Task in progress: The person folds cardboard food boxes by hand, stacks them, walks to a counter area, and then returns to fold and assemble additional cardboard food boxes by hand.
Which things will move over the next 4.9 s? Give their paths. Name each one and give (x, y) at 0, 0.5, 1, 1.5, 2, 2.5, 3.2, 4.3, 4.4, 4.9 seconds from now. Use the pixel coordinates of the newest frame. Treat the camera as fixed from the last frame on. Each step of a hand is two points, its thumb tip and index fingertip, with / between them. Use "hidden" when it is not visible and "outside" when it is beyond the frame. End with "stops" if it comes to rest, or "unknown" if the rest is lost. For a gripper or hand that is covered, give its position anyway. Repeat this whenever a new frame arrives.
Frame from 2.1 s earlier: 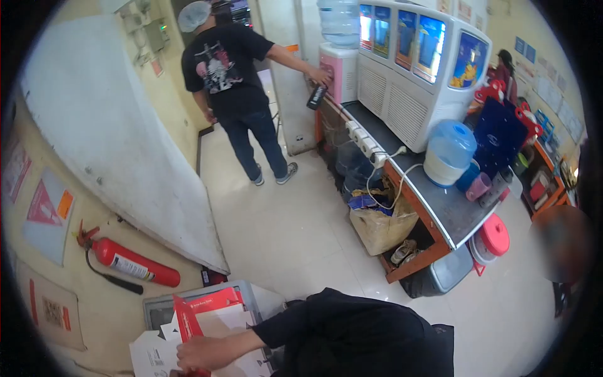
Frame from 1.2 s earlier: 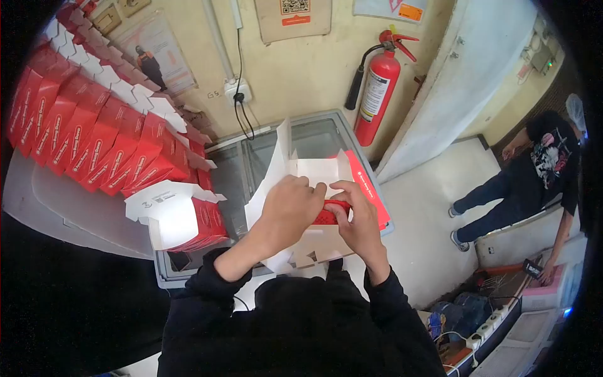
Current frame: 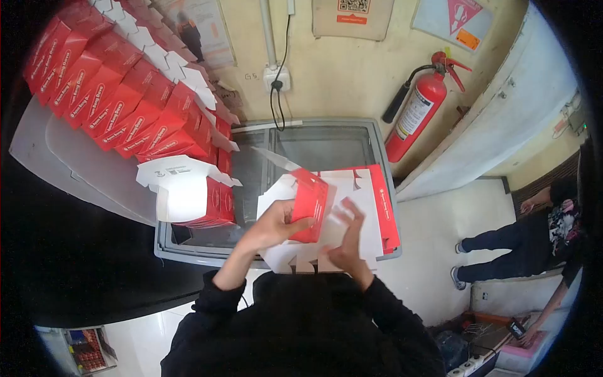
red and white cardboard food box: (309, 203) (332, 209) (333, 206) (317, 200) (204, 178) (184, 186) stops
red and white cardboard food box: (334, 217) (334, 217) (334, 217) (334, 217) (334, 217) (334, 217) (321, 217) (311, 204) (315, 194) (336, 194)
left hand: (315, 226)/(318, 214) (329, 226)/(330, 232) (308, 193)/(324, 209) (312, 224)/(319, 201) (155, 257)/(133, 238) (147, 222)/(147, 212) (333, 254)/(330, 251) (292, 216)/(290, 209) (303, 214)/(304, 201) (330, 225)/(339, 198)
right hand: (317, 236)/(340, 208) (347, 206)/(345, 187) (351, 210)/(352, 204) (336, 207)/(337, 204) (223, 188)/(226, 171) (205, 204)/(205, 184) (379, 253)/(377, 243) (340, 218)/(337, 211) (333, 218)/(327, 212) (345, 218)/(349, 202)

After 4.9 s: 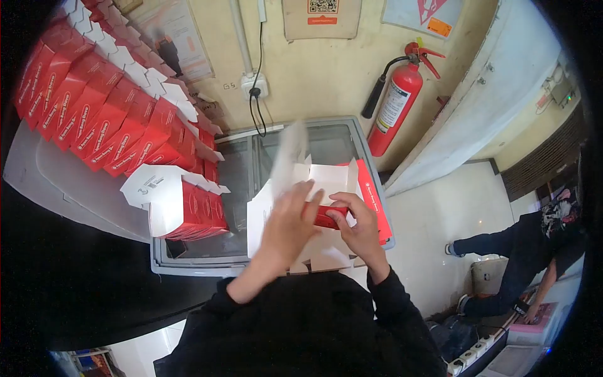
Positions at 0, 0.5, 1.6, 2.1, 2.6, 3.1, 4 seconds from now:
red and white cardboard food box: (318, 190) (326, 173) (316, 215) (308, 214) (288, 215) (226, 201) (157, 196)
left hand: (317, 221)/(323, 194) (318, 230)/(312, 200) (310, 236)/(311, 234) (281, 231)/(292, 219) (270, 238)/(270, 220) (254, 267)/(242, 226) (189, 211)/(176, 199)
right hand: (331, 213)/(333, 197) (328, 220)/(362, 193) (334, 226)/(333, 209) (323, 229)/(330, 221) (300, 234)/(306, 230) (252, 242)/(249, 224) (292, 223)/(291, 207)

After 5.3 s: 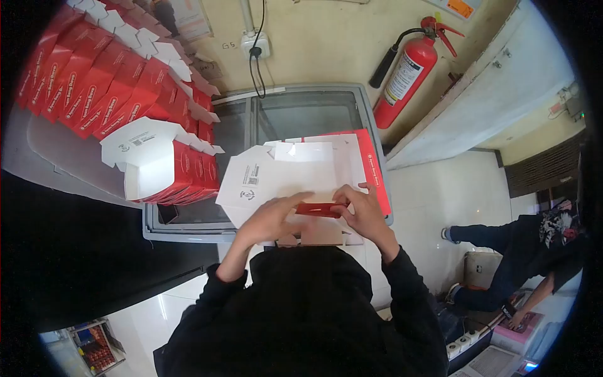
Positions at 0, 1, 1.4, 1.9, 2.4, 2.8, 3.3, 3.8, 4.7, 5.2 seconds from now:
red and white cardboard food box: (297, 179) (310, 167) (302, 159) (311, 199) (309, 203) (295, 202) (258, 189) (166, 177) (151, 152) (151, 152)
red and white cardboard food box: (320, 231) (320, 231) (320, 231) (320, 231) (320, 231) (320, 231) (320, 231) (320, 231) (299, 190) (305, 183)
left hand: (306, 210)/(304, 205) (302, 202)/(305, 182) (290, 194)/(292, 170) (301, 216)/(307, 218) (301, 217)/(304, 214) (296, 220)/(299, 217) (254, 218)/(259, 196) (201, 235)/(193, 203) (323, 249)/(319, 229) (310, 199)/(310, 201)
right hand: (338, 208)/(339, 205) (326, 192)/(341, 170) (306, 210)/(329, 180) (326, 211)/(320, 188) (327, 214)/(327, 198) (316, 218)/(316, 205) (275, 204)/(286, 198) (201, 211)/(199, 204) (365, 200)/(364, 190) (361, 224)/(358, 212)

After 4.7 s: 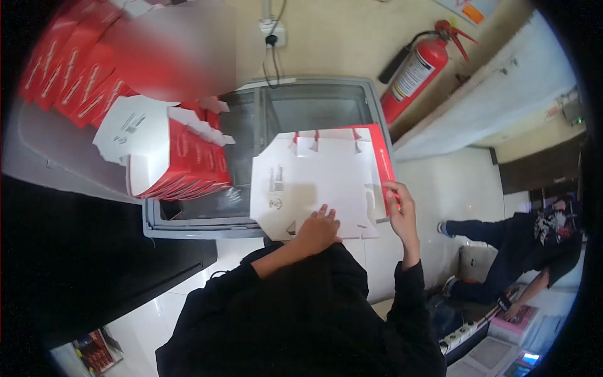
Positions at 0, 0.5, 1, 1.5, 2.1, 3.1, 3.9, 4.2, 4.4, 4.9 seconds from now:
red and white cardboard food box: (316, 184) (332, 177) (329, 172) (322, 173) (341, 156) (357, 173) (386, 203) (382, 203) (375, 207) (372, 199)
left hand: (339, 243)/(335, 223) (333, 194)/(331, 195) (339, 191)/(339, 189) (290, 204)/(289, 193) (313, 184)/(317, 164) (338, 187)/(340, 164) (345, 204)/(338, 212) (340, 204)/(334, 208) (340, 206)/(333, 209) (339, 205)/(342, 193)
right hand: (386, 195)/(384, 184) (382, 218)/(381, 206) (364, 192)/(365, 187) (354, 187)/(354, 181) (343, 187)/(340, 175) (333, 218)/(352, 181) (368, 194)/(369, 174) (370, 195)/(366, 180) (355, 208)/(360, 196) (355, 198)/(361, 190)

